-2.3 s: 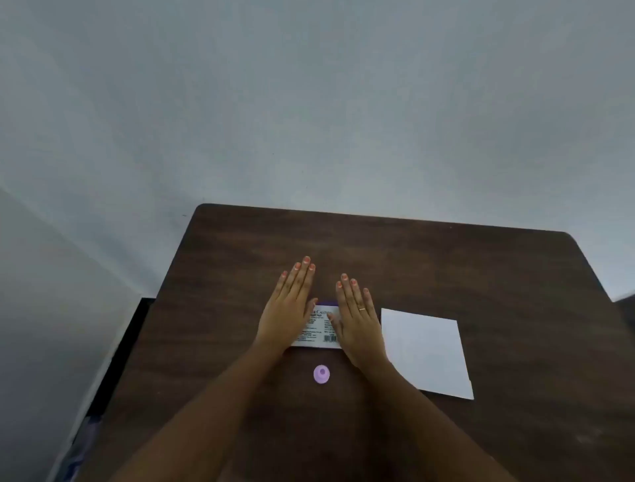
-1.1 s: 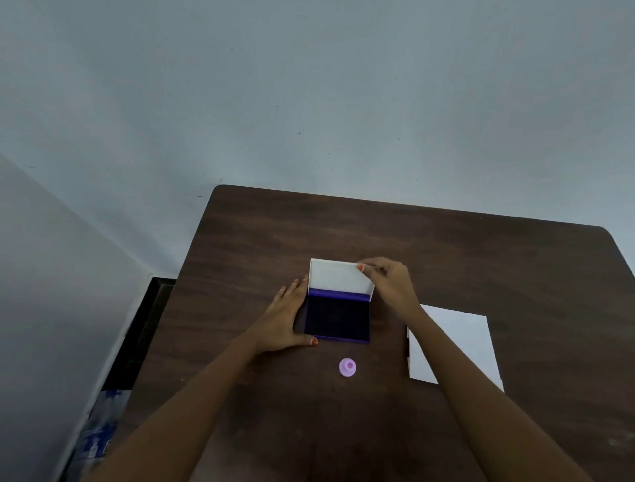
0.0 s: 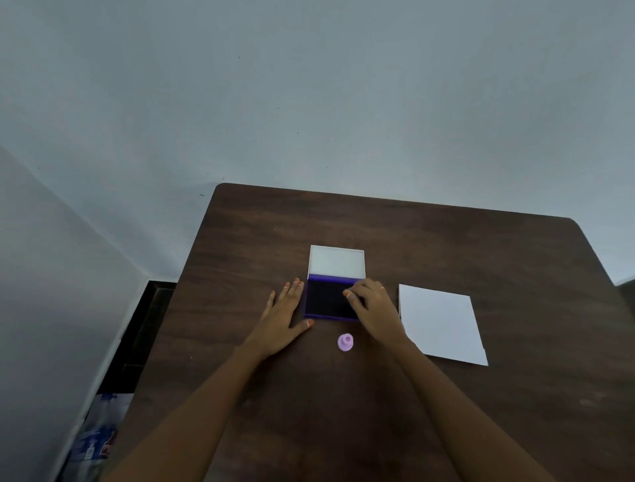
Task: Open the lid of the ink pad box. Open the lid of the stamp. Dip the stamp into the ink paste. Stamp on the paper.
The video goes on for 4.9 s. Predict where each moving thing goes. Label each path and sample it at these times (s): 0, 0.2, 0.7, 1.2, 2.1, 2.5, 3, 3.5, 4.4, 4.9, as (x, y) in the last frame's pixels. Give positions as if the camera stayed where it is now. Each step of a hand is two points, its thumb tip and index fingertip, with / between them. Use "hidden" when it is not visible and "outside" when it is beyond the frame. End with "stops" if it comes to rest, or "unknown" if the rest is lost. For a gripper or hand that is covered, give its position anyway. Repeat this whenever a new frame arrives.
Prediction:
small pink stamp: (345, 342) (345, 342) (344, 329) (364, 319) (362, 303) (326, 286) (320, 289) (317, 289) (438, 295) (424, 296)
round stamp cap with yellow smiley: hidden hidden (335, 330) (340, 316) (334, 348) stops
left hand: (312, 319)/(302, 278) (305, 323)/(308, 296) (341, 338)/(339, 317) (344, 325)/(342, 306) (323, 325)/(321, 309) (323, 316)/(304, 272) (323, 316)/(308, 275) (322, 316)/(307, 275) (395, 310)/(398, 285) (407, 331)/(400, 285)
right hand: (348, 293)/(346, 293) (329, 340)/(332, 323) (346, 325)/(339, 322) (364, 321)/(363, 314) (364, 298)/(361, 292) (328, 280)/(329, 275) (318, 285)/(321, 279) (314, 290)/(317, 276) (442, 294)/(436, 292) (426, 289)/(428, 289)

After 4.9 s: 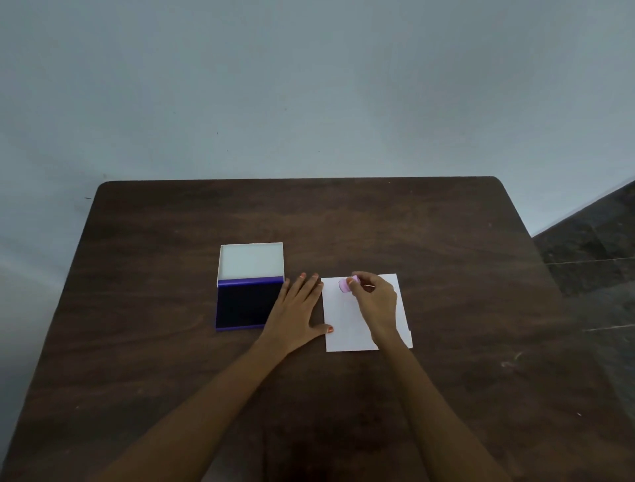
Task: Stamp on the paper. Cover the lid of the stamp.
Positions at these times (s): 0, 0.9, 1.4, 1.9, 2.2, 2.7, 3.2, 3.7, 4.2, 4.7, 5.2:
small pink stamp: (347, 284) (335, 284) (331, 286) (333, 285) (349, 277) (368, 284) (318, 317) (279, 348) (264, 349) stops
left hand: (333, 324)/(323, 275) (334, 323)/(325, 276) (334, 323)/(326, 276) (335, 324)/(326, 277) (333, 323)/(324, 276) (334, 320)/(325, 270) (261, 332)/(264, 326) (258, 360)/(260, 346) (243, 355)/(246, 344) (255, 360)/(257, 348) (250, 357)/(253, 345)
right hand: (347, 278)/(351, 276) (328, 283)/(333, 278) (325, 280)/(333, 277) (326, 283)/(332, 278) (347, 273)/(352, 275) (372, 283)/(367, 283) (323, 317)/(322, 314) (283, 347)/(282, 342) (270, 348)/(270, 339) (264, 349)/(271, 340) (261, 350)/(263, 347)

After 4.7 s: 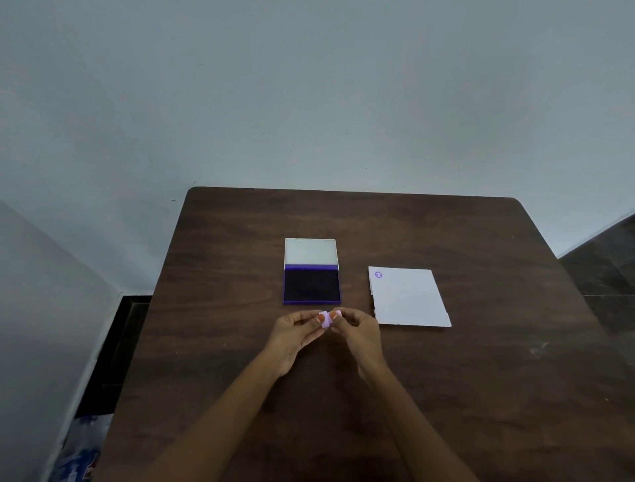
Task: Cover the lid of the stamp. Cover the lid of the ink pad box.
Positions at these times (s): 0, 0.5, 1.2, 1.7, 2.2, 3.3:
purple ink pad box with white hinged lid: (312, 269) (312, 269) (312, 269) (312, 271) (313, 273) (312, 284)
left hand: (325, 319)/(325, 311) (314, 323)/(316, 315) (279, 257)/(274, 247) (282, 246)/(279, 241) (287, 251)/(288, 250) (291, 297)/(287, 299)
right hand: (329, 314)/(333, 310) (325, 317)/(326, 315) (340, 251)/(344, 248) (337, 238)/(337, 236) (343, 250)/(338, 249) (336, 303)/(337, 299)

